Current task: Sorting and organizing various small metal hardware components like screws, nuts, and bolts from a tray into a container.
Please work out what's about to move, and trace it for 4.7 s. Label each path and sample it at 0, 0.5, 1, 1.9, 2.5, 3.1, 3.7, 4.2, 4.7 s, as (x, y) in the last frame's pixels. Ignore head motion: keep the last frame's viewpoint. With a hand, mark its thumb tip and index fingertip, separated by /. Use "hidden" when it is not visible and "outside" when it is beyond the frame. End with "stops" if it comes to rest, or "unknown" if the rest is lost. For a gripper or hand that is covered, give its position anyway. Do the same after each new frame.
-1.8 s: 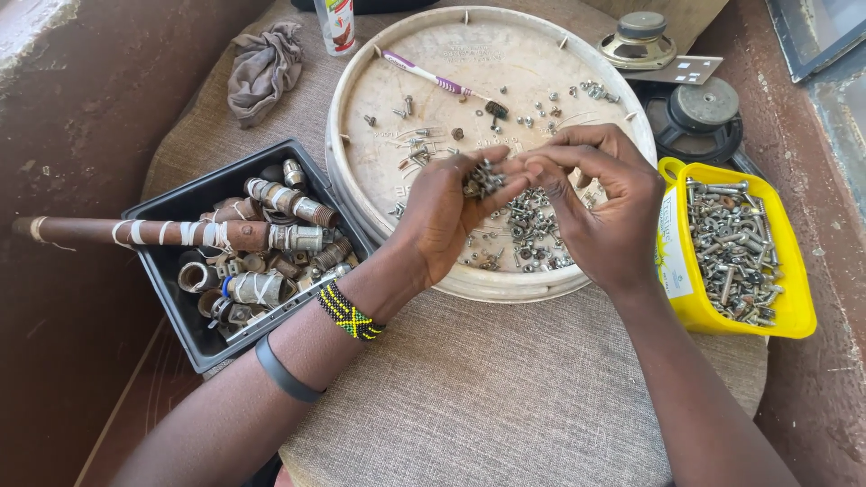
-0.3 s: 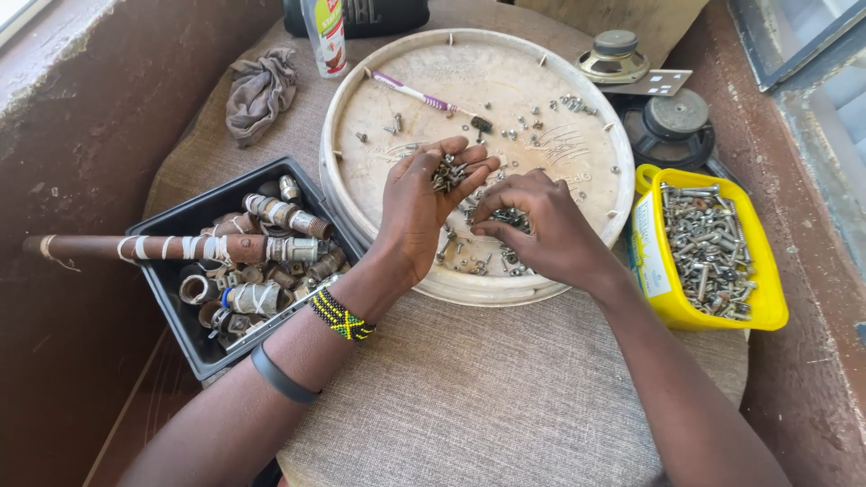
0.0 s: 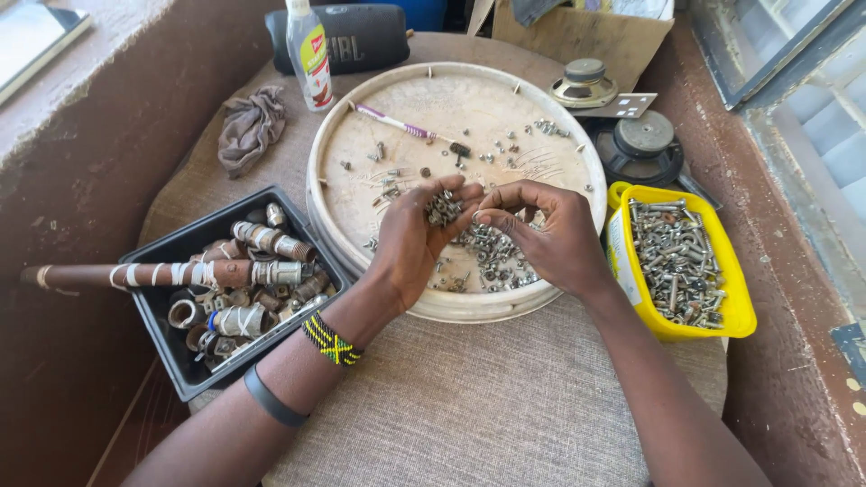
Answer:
handful of small screws and nuts: (442, 208) (468, 227) (477, 232) (483, 244) (467, 224) (453, 218) (457, 222) (472, 227) (471, 228)
left hand: (429, 185)/(459, 179) (465, 202)/(495, 198) (478, 208)/(503, 203) (488, 217)/(508, 218) (471, 198)/(490, 196) (435, 182)/(474, 189) (456, 190)/(483, 195) (474, 211)/(490, 200) (474, 213)/(492, 207)
right hand: (476, 213)/(479, 209) (494, 203)/(487, 194) (497, 206)/(490, 199) (499, 223)/(494, 215) (715, 205)/(711, 203) (468, 224)/(458, 202) (469, 217)/(466, 216) (524, 248)/(536, 245) (692, 294)/(691, 279)

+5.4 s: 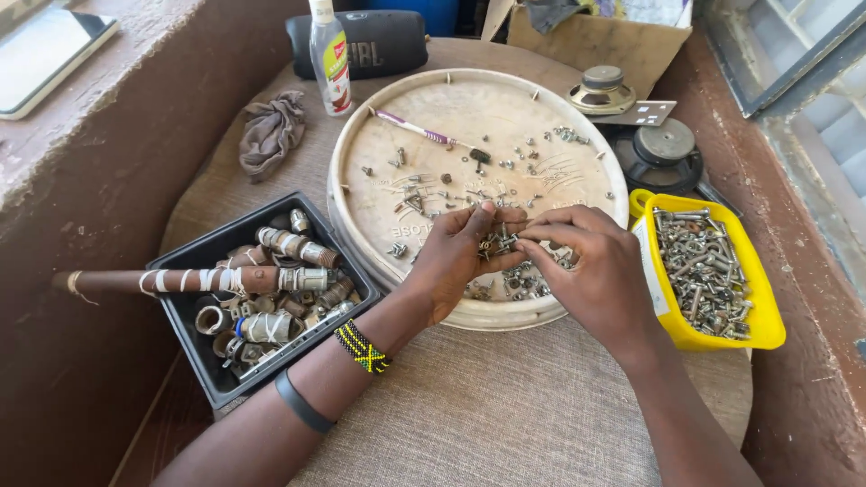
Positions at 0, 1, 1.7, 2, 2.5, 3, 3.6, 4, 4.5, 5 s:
left hand: (492, 199)/(520, 216) (496, 200)/(528, 225) (491, 197)/(518, 225) (492, 200)/(522, 227) (509, 235)/(530, 224) (498, 202)/(532, 229) (511, 205)/(535, 229) (518, 236)/(533, 226) (500, 215)/(528, 221) (485, 201)/(516, 216)
right hand: (524, 246)/(521, 239) (760, 284)/(763, 274) (504, 220)/(501, 212) (519, 225)/(520, 222) (708, 278)/(711, 270) (594, 266)/(596, 253) (518, 230)/(512, 220) (613, 246)/(602, 218) (743, 306)/(745, 280) (520, 252)/(507, 236)

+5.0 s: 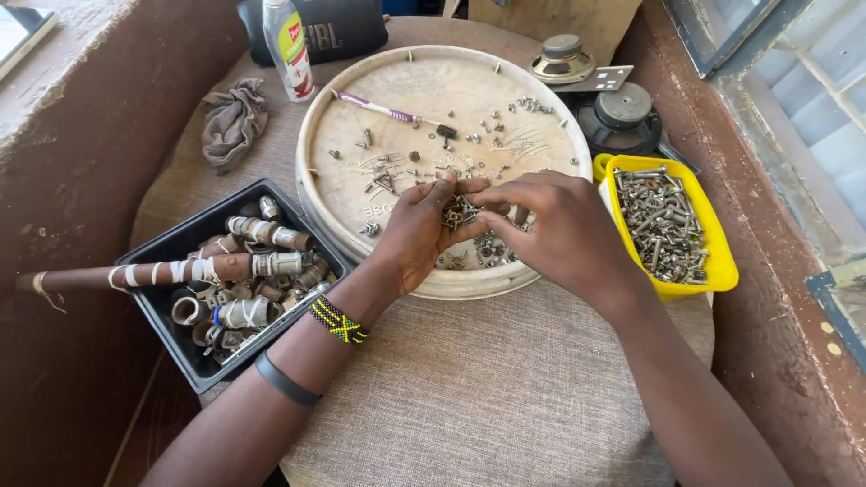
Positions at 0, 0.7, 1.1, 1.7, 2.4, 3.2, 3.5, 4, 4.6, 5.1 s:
left hand: (450, 171)/(483, 184) (463, 176)/(481, 181) (460, 176)/(482, 181) (467, 177)/(489, 186) (455, 170)/(487, 190) (474, 180)/(498, 190) (464, 171)/(501, 194) (462, 169)/(506, 196) (462, 168)/(494, 193) (477, 205)/(501, 189)
right hand: (485, 215)/(472, 201) (506, 186)/(491, 170) (637, 214)/(644, 200) (695, 232)/(692, 218) (479, 212)/(472, 199) (517, 197)/(512, 187) (648, 218)/(650, 205) (666, 242)/(655, 223) (474, 194)/(470, 182) (554, 197)/(556, 180)

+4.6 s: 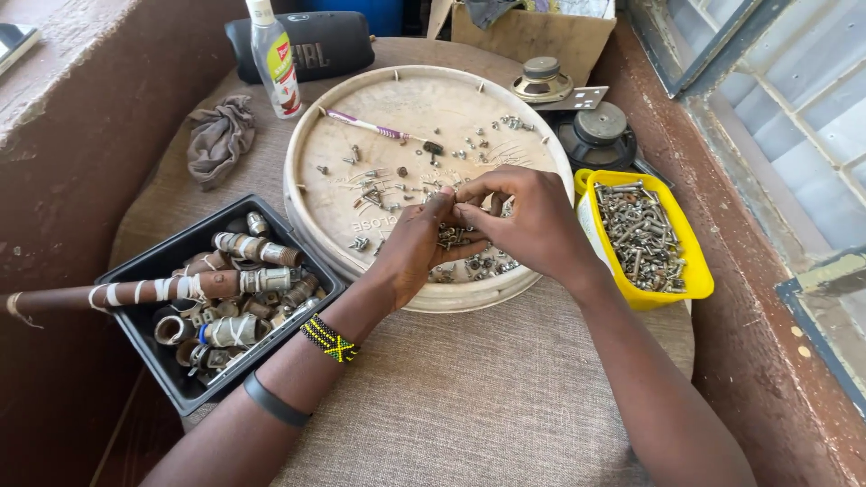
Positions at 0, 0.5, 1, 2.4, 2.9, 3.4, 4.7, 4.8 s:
handful of small screws and nuts: (453, 237) (455, 230) (454, 231) (453, 232) (454, 223) (455, 215) (446, 222) (444, 224)
left hand: (450, 185)/(481, 208) (465, 220)/(487, 204) (461, 206)/(483, 205) (454, 197)/(478, 204) (417, 192)/(440, 195) (446, 187)/(471, 193) (443, 185)/(472, 187) (441, 184)/(466, 192)
right hand: (461, 209)/(457, 198) (539, 212)/(541, 195) (705, 266)/(711, 248) (464, 219)/(467, 219) (287, 257)/(285, 245) (421, 200)/(414, 188) (487, 184)/(488, 189) (518, 181)/(519, 181)

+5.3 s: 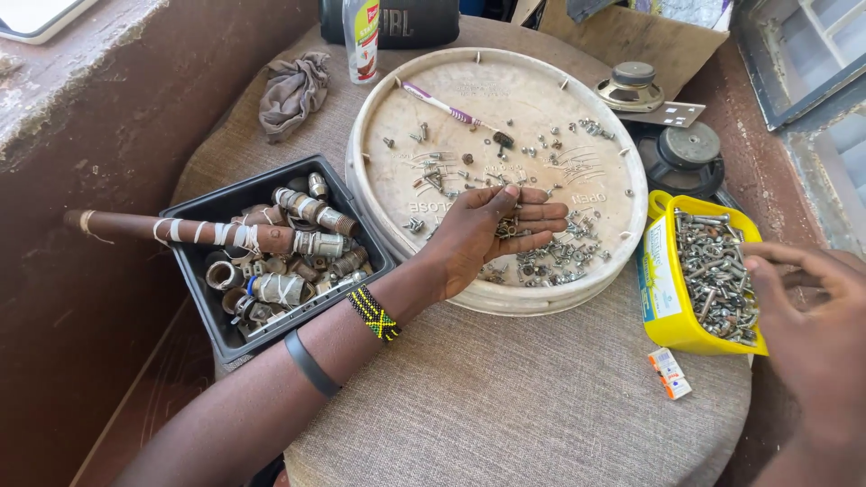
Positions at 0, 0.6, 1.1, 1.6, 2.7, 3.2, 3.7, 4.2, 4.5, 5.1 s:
small bolt with nut: hidden hidden hidden hidden hidden hidden hidden hidden (542, 228) (560, 215)
left hand: (516, 183)/(545, 200) (519, 191)/(546, 203) (521, 192)/(547, 209) (522, 194)/(556, 214) (518, 194)/(542, 212) (531, 227)/(556, 213) (525, 192)/(547, 217) (520, 194)/(542, 207) (521, 203)/(542, 208) (557, 216)/(551, 224)
right hand: (755, 258)/(747, 248) (510, 237)/(510, 226) (672, 248)/(666, 235) (681, 273)/(677, 257) (511, 240)/(524, 240) (717, 277)/(727, 276) (606, 276)/(607, 258) (535, 251)/(536, 246) (554, 233)/(560, 222) (563, 229)/(567, 210)

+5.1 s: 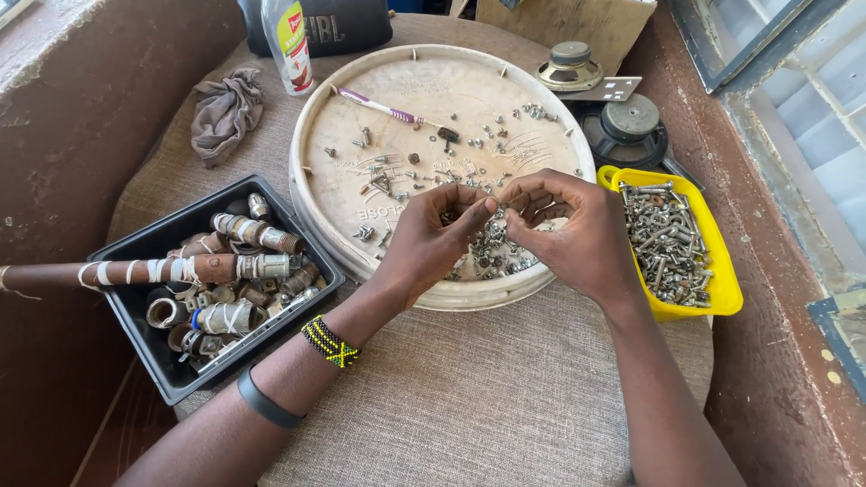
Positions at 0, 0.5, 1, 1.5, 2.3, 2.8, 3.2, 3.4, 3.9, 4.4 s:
left hand: (496, 203)/(494, 212) (485, 188)/(481, 204) (485, 195)/(478, 212) (482, 190)/(474, 207) stops
right hand: (501, 216)/(503, 197) (496, 203)/(499, 191) (489, 212)/(498, 191) (485, 204)/(497, 189) (486, 198)/(490, 189) (496, 197)/(492, 192) (491, 200)/(498, 182) (491, 196)/(494, 186) (484, 206)/(491, 190) (491, 193)/(495, 186)

